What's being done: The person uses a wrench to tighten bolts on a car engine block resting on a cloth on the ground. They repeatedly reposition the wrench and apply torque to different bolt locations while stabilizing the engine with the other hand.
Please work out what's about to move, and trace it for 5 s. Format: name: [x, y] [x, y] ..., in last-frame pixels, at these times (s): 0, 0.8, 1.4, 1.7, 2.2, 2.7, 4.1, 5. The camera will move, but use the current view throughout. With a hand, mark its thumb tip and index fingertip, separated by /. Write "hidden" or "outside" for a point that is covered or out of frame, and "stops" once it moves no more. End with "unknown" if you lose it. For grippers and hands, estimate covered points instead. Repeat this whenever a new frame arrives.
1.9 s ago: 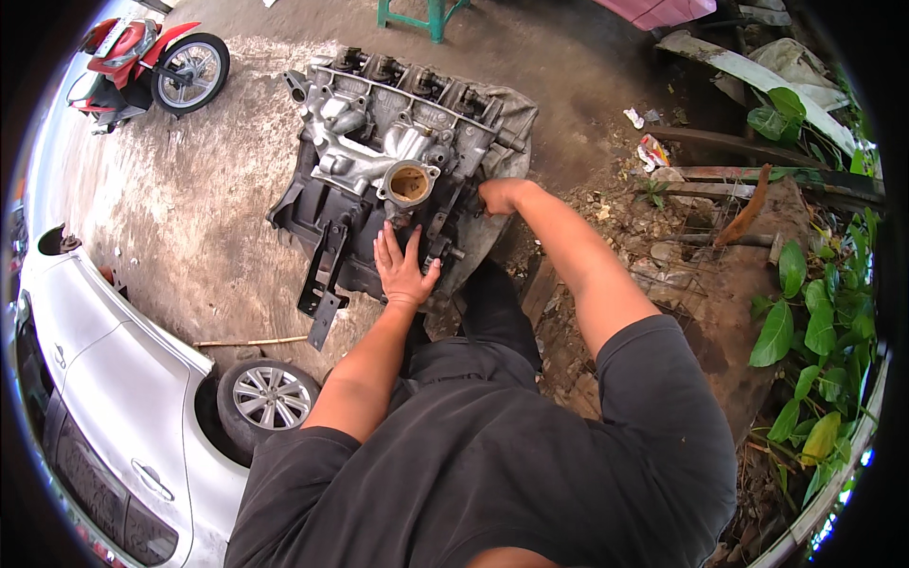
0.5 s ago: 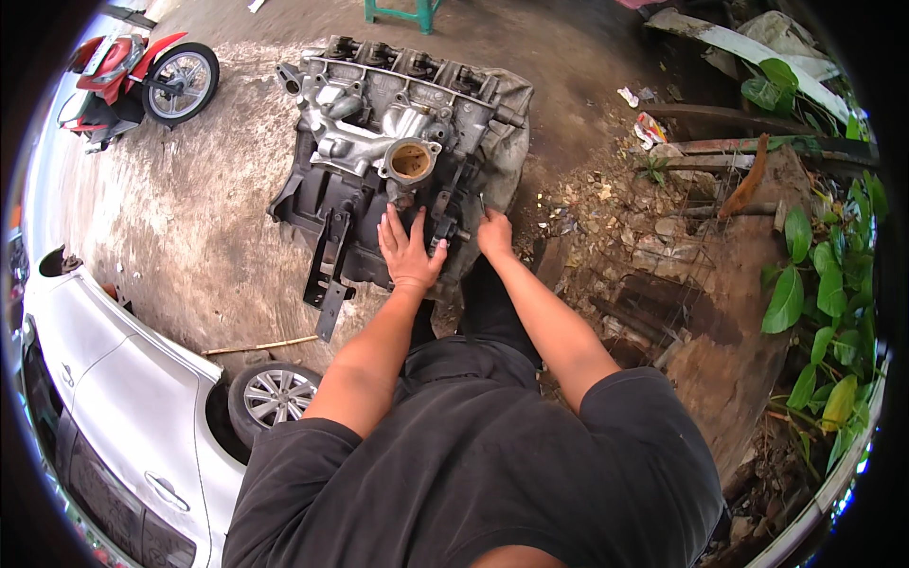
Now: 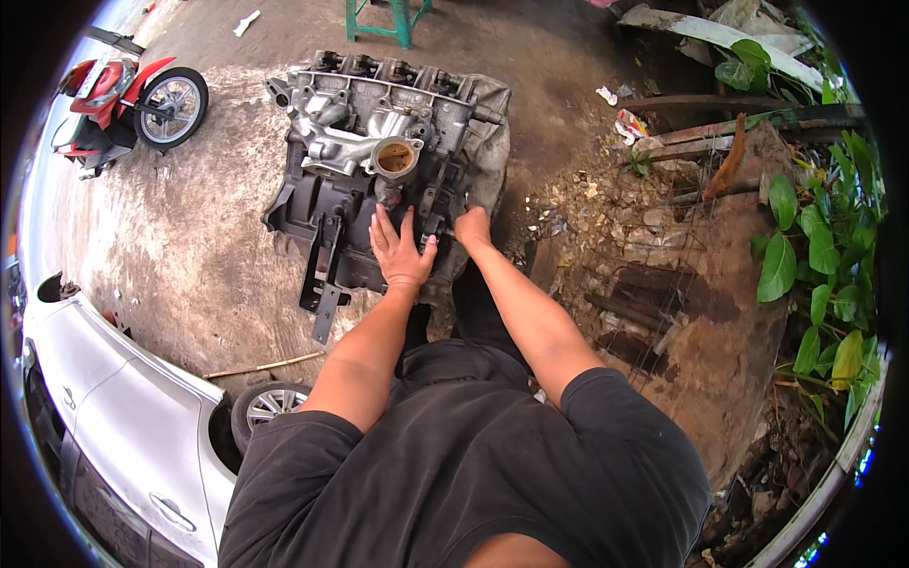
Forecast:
small metal wrench: [466, 200] [481, 198] [468, 202] [468, 202] [464, 204] [467, 201] [486, 195] [469, 179]
right hand: [466, 217]/[464, 211] [485, 203]/[486, 202] [466, 213]/[465, 214] [468, 215]/[467, 215] [462, 213]/[460, 212] [467, 207]/[463, 208] [489, 201]/[492, 201] [484, 194]/[484, 194]

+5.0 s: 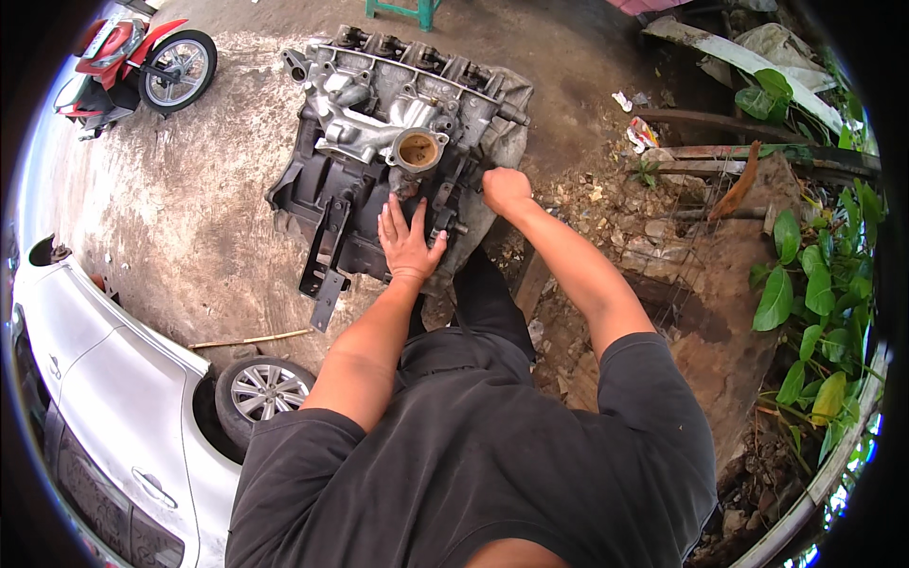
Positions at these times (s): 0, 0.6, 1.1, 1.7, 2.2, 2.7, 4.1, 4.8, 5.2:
small metal wrench: [481, 173] [478, 167] [480, 177] [483, 188] [477, 193] [495, 187] [479, 193] [476, 194] hidden
right hand: [495, 190]/[495, 190] [488, 184]/[490, 183] [492, 187]/[499, 189] [486, 188]/[499, 176] [480, 193]/[484, 178] [495, 190]/[508, 185] [475, 202]/[474, 209] [478, 193]/[475, 196] [479, 202]/[477, 205]

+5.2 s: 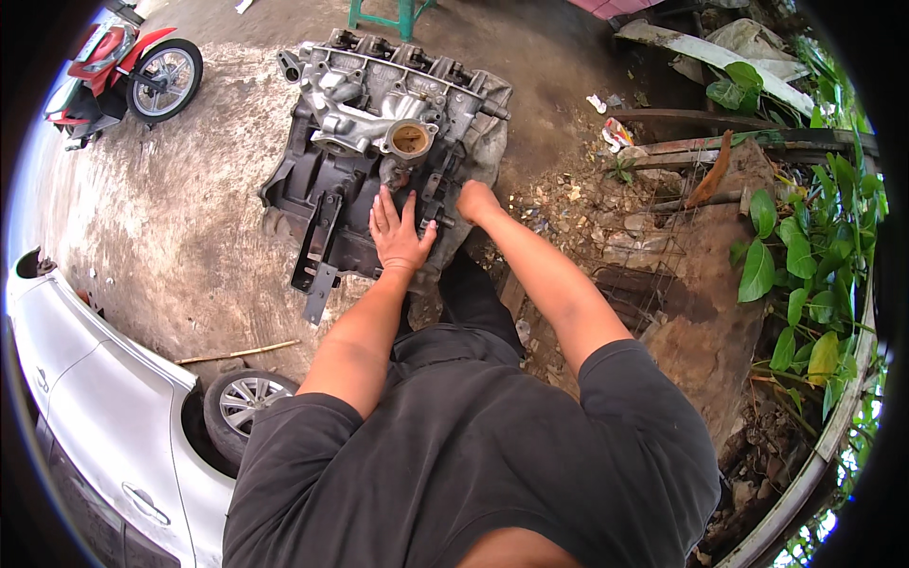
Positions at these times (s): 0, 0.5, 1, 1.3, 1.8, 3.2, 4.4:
right hand: [463, 199]/[461, 203] [462, 204]/[464, 204] [465, 204]/[463, 204] [466, 200]/[465, 202] [468, 193]/[470, 195] [481, 181]/[486, 182] [476, 183]/[477, 179]

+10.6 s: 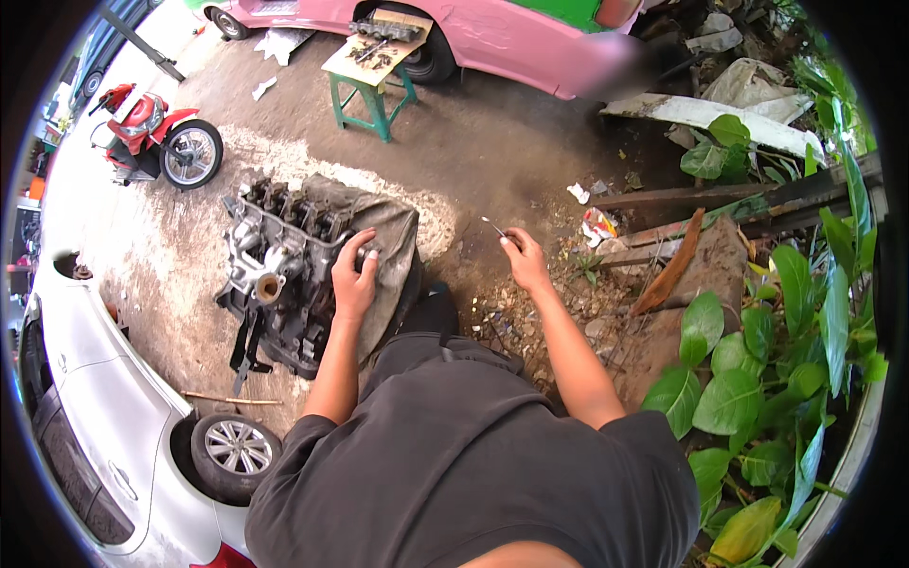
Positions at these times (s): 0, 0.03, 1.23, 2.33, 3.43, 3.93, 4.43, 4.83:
small metal wrench: [497, 229] [502, 224] [431, 34] [384, 72] [361, 122] [334, 187] [337, 216] [374, 261]
left hand: [369, 260]/[366, 239] [375, 246]/[372, 225] [370, 73]/[365, 71] [354, 89]/[347, 92] [415, 197]/[399, 211] [404, 288]/[390, 304] [377, 329]/[357, 334] [351, 342]/[325, 331]
right hand: [501, 242]/[500, 237] [508, 235]/[506, 231] [426, 42]/[435, 46] [387, 70]/[388, 70] [374, 123]/[369, 127] [352, 191]/[347, 191] [344, 218]/[333, 211] [380, 267]/[378, 252]

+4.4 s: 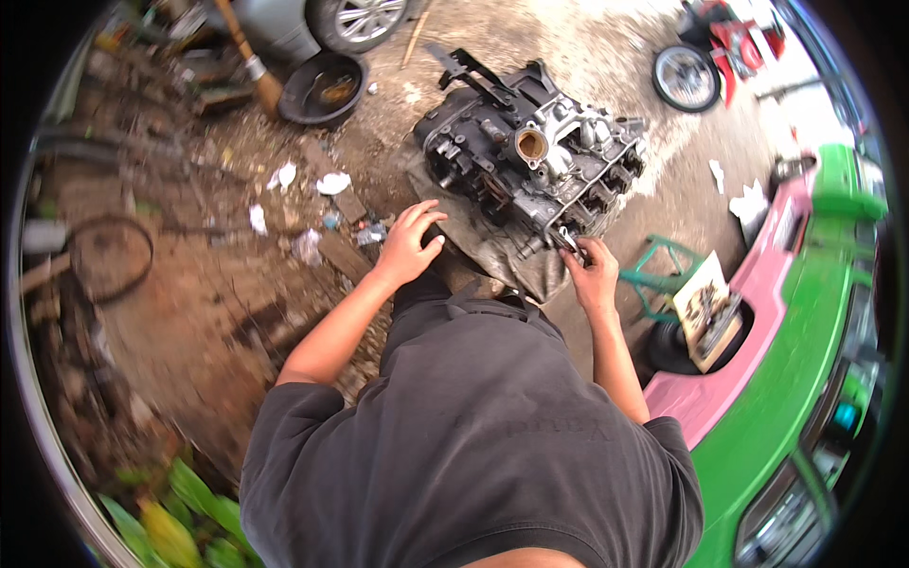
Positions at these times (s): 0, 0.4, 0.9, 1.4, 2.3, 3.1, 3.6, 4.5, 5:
small metal wrench: [571, 244] [510, 264] [497, 266] [473, 252] [459, 215] [464, 211] stops
left hand: [440, 240]/[443, 216] [436, 200]/[459, 176] [433, 197]/[458, 179] [447, 170]/[475, 170] [443, 169]/[482, 175] [439, 168]/[478, 175] unknown
right hand: [566, 251]/[578, 242] [502, 270]/[518, 271] [482, 262]/[489, 265] [460, 241]/[467, 244] [453, 205]/[455, 208] [458, 202]/[459, 206] [459, 202]/[459, 204] [464, 195]/[459, 196] [464, 195]/[459, 198]

